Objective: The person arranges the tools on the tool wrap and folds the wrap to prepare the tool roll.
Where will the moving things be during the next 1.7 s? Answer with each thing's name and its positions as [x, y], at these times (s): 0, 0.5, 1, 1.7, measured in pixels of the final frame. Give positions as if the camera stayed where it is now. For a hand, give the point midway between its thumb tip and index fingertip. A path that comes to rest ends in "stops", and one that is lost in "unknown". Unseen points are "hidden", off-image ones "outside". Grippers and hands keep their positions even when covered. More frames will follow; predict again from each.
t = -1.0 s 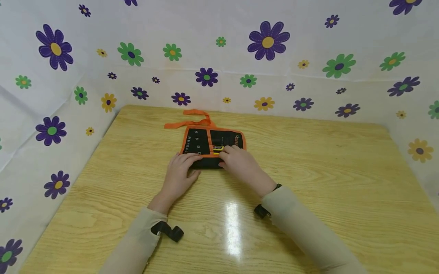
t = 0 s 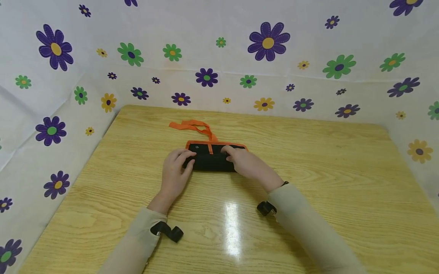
black tool wrap with orange ties: [213, 157] [211, 155] [212, 160] [216, 168]

